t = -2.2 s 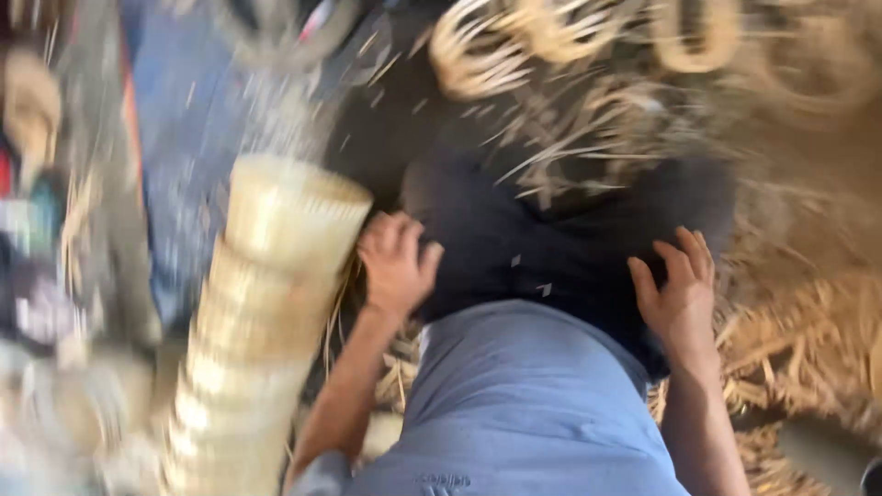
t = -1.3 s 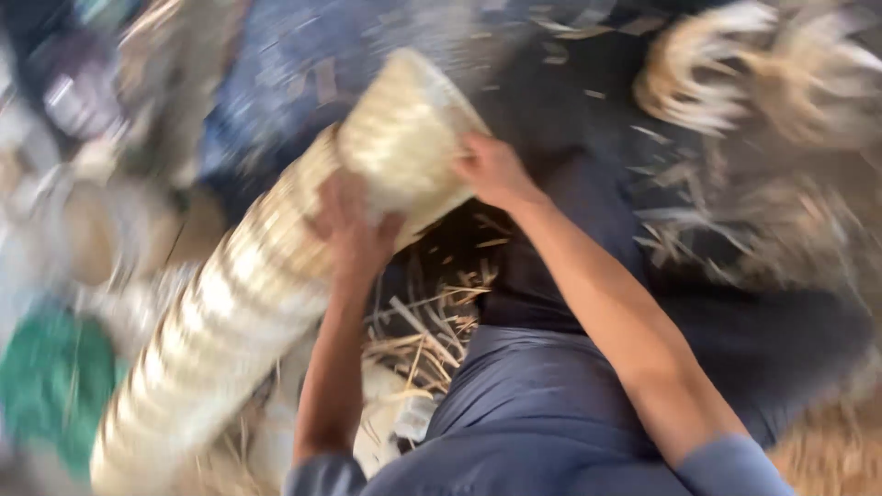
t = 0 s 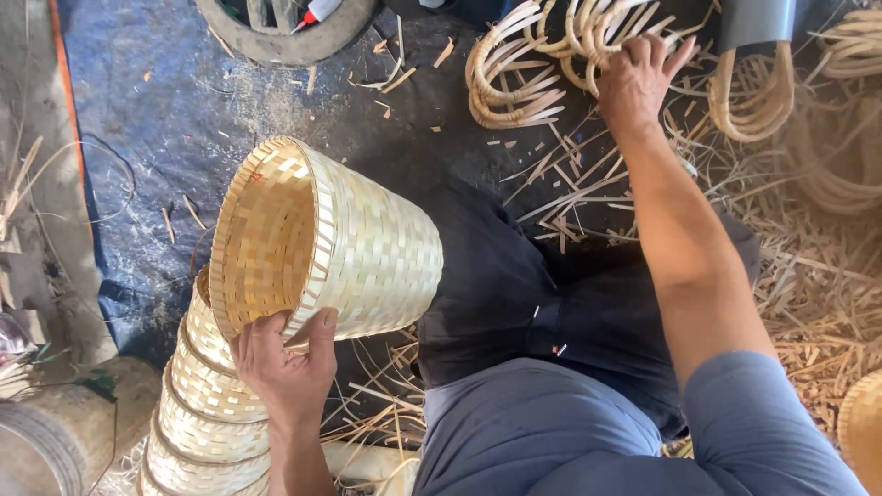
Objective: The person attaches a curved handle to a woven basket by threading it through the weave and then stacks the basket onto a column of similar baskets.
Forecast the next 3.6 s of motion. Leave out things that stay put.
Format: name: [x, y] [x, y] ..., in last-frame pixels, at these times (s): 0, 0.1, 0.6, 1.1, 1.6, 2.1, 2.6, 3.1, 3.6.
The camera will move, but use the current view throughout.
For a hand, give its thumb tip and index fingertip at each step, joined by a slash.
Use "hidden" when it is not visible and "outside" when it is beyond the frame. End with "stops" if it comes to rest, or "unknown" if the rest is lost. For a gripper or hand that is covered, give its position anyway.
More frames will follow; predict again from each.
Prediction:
woven bamboo basket: [328, 245] [330, 251] [341, 228] [411, 175] [427, 204] [442, 278] [430, 289] [428, 332] [603, 403]
curved bamboo handle: [606, 34] [615, 39] [747, 244] [759, 278] [865, 305] [598, 288] [583, 321] [554, 386] outside
curved bamboo handle: hidden hidden [758, 238] [761, 261] [767, 302] [776, 360] [776, 360] [776, 360] hidden
left hand: [330, 311]/[294, 312] [328, 313]/[294, 314] [238, 271]/[224, 289] [222, 193]/[252, 159] [256, 218]/[275, 188] [306, 294]/[307, 231] [302, 269]/[284, 221] [353, 222]/[328, 229] [620, 354]/[582, 310]
right hand: [615, 70]/[611, 61] [629, 68]/[624, 61] [758, 289]/[761, 288] [753, 307]/[766, 306] [757, 303]/[758, 294] [539, 348]/[582, 267] [529, 376]/[562, 315] [530, 432]/[586, 429] outside

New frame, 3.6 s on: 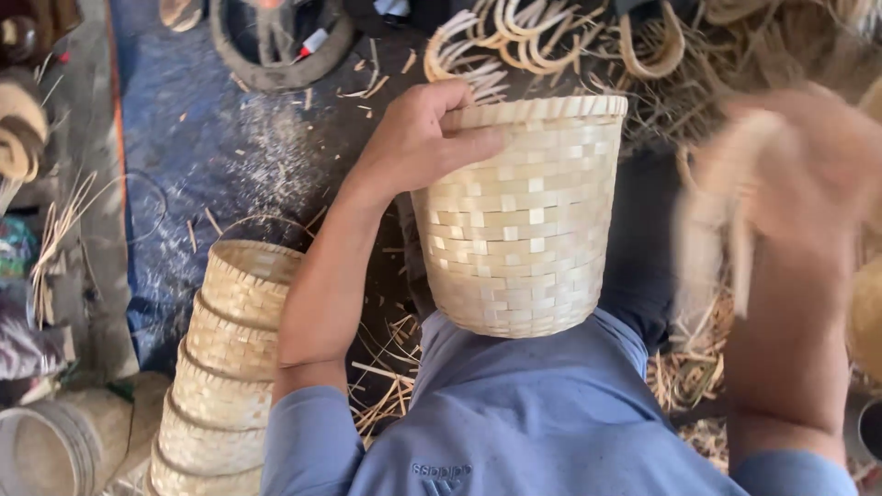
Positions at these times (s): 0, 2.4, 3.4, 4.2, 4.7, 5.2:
woven bamboo basket: [515, 214] [542, 217] [542, 221] [551, 221] stops
curved bamboo handle: [730, 186] [616, 114] [600, 146] [561, 141] [558, 134] [561, 132]
left hand: [496, 141]/[469, 129] [531, 196]/[496, 121] [536, 205]/[515, 125] [535, 112]/[511, 125] [534, 108]/[513, 124] [527, 102]/[538, 116]
right hand: [711, 127]/[728, 105] [619, 116]/[619, 96] [590, 146]/[589, 127] [595, 225]/[620, 84] [584, 212]/[613, 95] [584, 137]/[602, 127]

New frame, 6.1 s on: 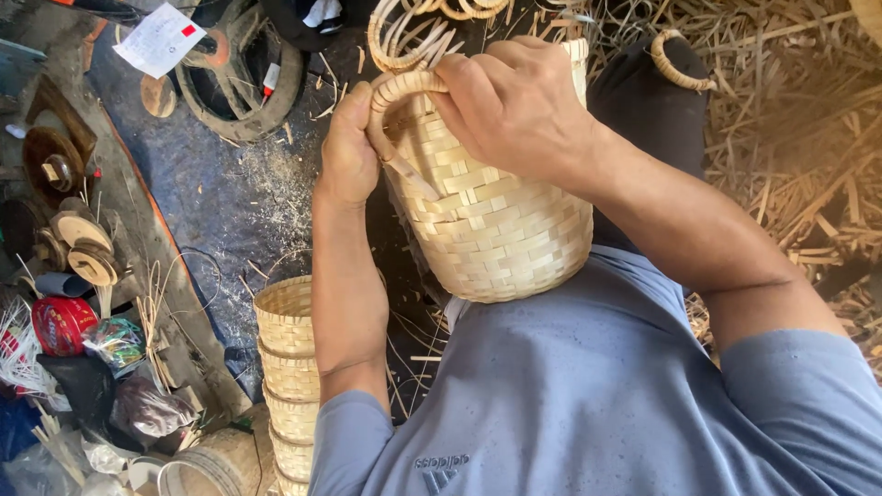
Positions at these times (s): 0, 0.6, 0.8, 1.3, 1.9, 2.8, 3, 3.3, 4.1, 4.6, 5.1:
woven bamboo basket: [493, 179] [486, 164] [490, 159] [482, 160] [477, 176] [479, 168] [486, 165] [485, 152] [496, 162] [491, 160] [492, 169]
curved bamboo handle: [420, 102] [431, 91] [440, 91] [417, 76] [394, 254] [412, 231] [410, 224] [399, 198] [407, 200] [407, 195] [420, 245]
left hand: [355, 84]/[405, 74] [369, 72]/[429, 70] [382, 66]/[440, 60] [343, 85]/[378, 102] [378, 266]/[370, 231] [404, 221]/[397, 214] [416, 223]/[404, 207] [446, 262]/[420, 234] [469, 256]/[447, 239] [469, 251]/[450, 232] [339, 221]/[398, 187]
right hand: [442, 85]/[454, 69] [470, 88]/[475, 66] [478, 93]/[487, 66] [521, 15]/outside [549, 98]/[530, 81] [569, 132]/[542, 102] [571, 122]/[540, 91] [565, 73]/[541, 61] [572, 146]/[547, 92] [573, 145]/[546, 93] [586, 193]/[566, 136]

